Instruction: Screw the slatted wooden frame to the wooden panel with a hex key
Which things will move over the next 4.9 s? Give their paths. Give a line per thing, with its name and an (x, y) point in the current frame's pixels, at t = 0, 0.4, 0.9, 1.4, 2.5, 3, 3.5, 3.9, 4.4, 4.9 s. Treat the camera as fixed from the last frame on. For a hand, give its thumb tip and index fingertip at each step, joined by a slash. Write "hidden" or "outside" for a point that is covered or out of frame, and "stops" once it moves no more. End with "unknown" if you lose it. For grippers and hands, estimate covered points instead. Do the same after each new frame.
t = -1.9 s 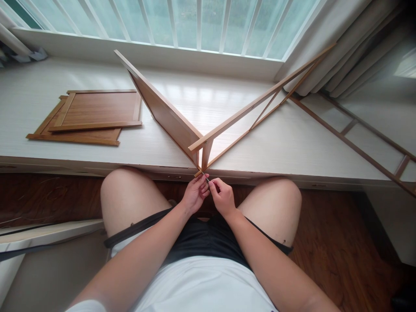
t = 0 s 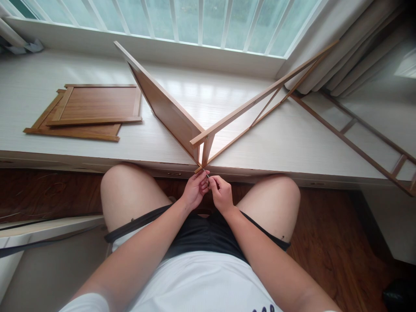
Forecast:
metal hex key: (208, 177) (207, 176) (207, 174) (206, 175) (213, 170) (213, 150) (214, 151) (212, 151) (211, 150) (209, 149)
left hand: (207, 173)/(209, 173) (207, 172)/(208, 173) (206, 171)/(207, 172) (205, 171)/(207, 172) (212, 169)/(216, 171) (214, 147)/(220, 153) (212, 146)/(218, 149) (210, 142)/(216, 147) (208, 140)/(214, 145) (206, 140)/(213, 144)
right hand: (211, 179)/(207, 183) (211, 177)/(207, 186) (211, 175)/(208, 183) (210, 176)/(212, 181) (217, 173)/(213, 185) (221, 164)/(218, 178) (221, 153)/(217, 175) (220, 150)/(216, 171) (214, 155)/(215, 167) (215, 145)/(210, 170)

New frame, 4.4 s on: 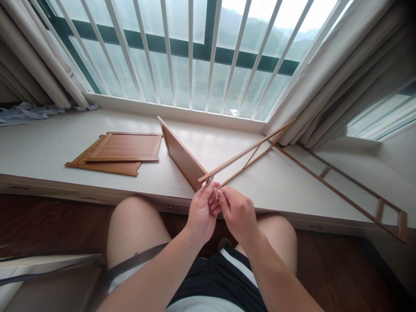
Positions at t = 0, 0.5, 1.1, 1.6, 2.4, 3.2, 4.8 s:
slatted wooden frame: (248, 159) (248, 159) (245, 161) (243, 159) (233, 160) (228, 174) (232, 177)
wooden panel: (182, 156) (182, 156) (180, 153) (182, 152) (164, 146) (160, 142) (157, 143)
metal hex key: (216, 190) (216, 189) (224, 201) (228, 211) (227, 211) (229, 211) (209, 219)
left hand: (215, 184)/(218, 186) (214, 183)/(218, 186) (205, 199)/(201, 190) (213, 192)/(207, 181) (187, 179)/(178, 180) (166, 170)/(161, 169) (125, 206)/(111, 209)
right hand: (219, 194)/(219, 203) (220, 187)/(216, 205) (229, 203)/(227, 220) (231, 213)/(229, 225) (231, 212)/(229, 225) (233, 213)/(231, 225) (212, 219)/(213, 231)

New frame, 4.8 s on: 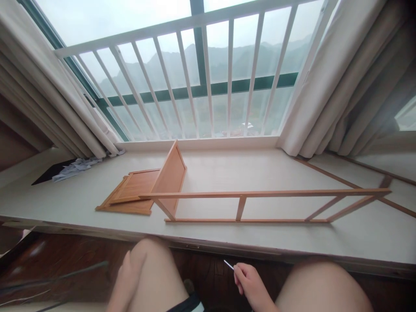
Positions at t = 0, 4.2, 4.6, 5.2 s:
metal hex key: (229, 265) hidden (236, 262) (282, 235)

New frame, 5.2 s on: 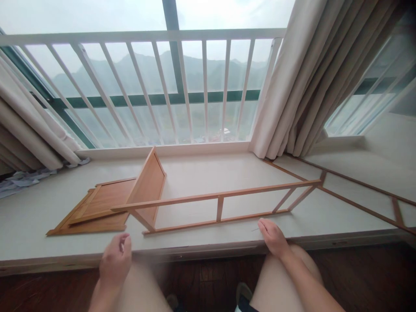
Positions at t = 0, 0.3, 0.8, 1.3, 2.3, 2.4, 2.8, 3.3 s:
left hand: (128, 238)/(128, 238) (143, 229)/(142, 234) (150, 219)/(152, 221) (151, 217)/(153, 220) unknown
right hand: (259, 222)/(259, 230) (255, 220)/(258, 228) (255, 219)/(259, 228) (256, 219)/(259, 227) (254, 219)/(256, 225) (254, 219)/(256, 224) (253, 218)/(256, 222) (255, 217)/(257, 218)

